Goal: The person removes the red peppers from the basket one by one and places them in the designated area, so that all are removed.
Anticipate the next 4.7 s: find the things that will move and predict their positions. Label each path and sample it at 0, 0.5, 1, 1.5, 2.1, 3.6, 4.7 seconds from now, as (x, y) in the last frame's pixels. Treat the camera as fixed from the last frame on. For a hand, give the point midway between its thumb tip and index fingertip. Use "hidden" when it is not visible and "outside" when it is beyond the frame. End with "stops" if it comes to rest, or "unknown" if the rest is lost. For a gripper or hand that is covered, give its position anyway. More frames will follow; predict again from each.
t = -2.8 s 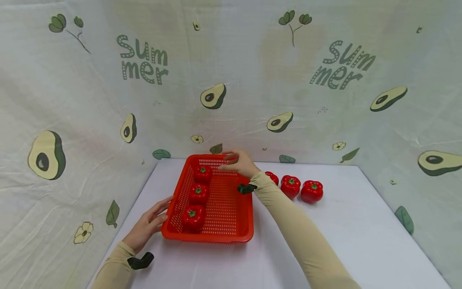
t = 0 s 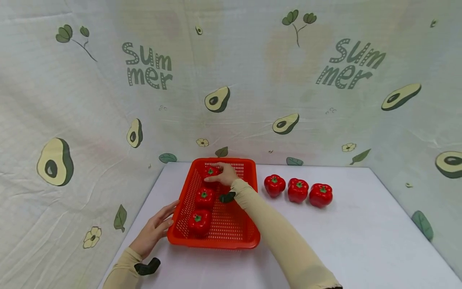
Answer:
red bell pepper: (211, 175) (214, 170) (219, 167) (231, 163) (251, 165) (278, 194) (273, 207)
right hand: (208, 173) (212, 169) (216, 165) (230, 160) (251, 163) (278, 191) (274, 205)

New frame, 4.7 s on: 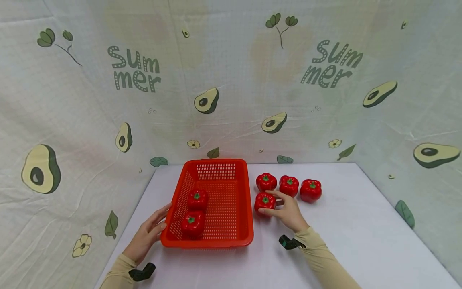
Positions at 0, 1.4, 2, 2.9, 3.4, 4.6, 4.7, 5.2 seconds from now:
right hand: (265, 202) (267, 202) (269, 201) (257, 179) (240, 176) (205, 185) (204, 187) (197, 191)

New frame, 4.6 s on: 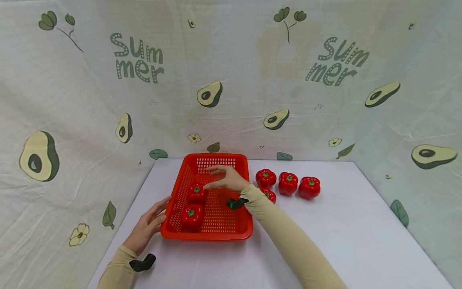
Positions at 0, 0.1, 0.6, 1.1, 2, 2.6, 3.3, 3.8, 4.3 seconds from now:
red bell pepper: (197, 193) (197, 193) (197, 193) (198, 192) (200, 187) (208, 177) (229, 170) (243, 171) (259, 173)
right hand: (207, 180) (205, 181) (198, 185) (193, 188) (195, 185) (205, 172) (227, 165) (242, 166) (257, 167)

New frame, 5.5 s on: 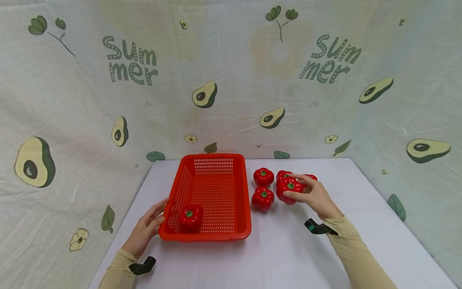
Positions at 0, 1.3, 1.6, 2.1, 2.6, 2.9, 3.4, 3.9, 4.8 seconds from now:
red bell pepper: (289, 190) (290, 204) stops
right hand: (291, 185) (292, 197) (293, 198) (295, 198) (302, 193) (293, 186) (261, 180) (234, 182) (205, 191)

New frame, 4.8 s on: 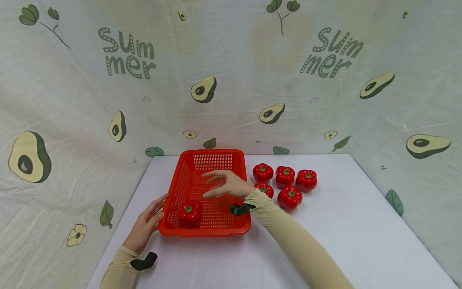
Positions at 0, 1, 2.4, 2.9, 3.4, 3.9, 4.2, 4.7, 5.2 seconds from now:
red bell pepper: (191, 212) (189, 212) (190, 212) (202, 195) (232, 177) (270, 171) (288, 173) (306, 178) (315, 187)
right hand: (204, 187) (184, 207) (183, 212) (196, 191) (229, 172) (271, 164) (289, 166) (307, 171) (318, 179)

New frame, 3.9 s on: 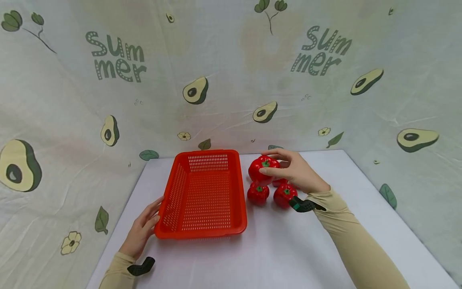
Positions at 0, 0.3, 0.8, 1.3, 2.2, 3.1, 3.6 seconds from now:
red bell pepper: (264, 170) (282, 172) (300, 176) (310, 184) (313, 196) stops
right hand: (265, 163) (282, 164) (301, 168) (312, 176) (316, 189) stops

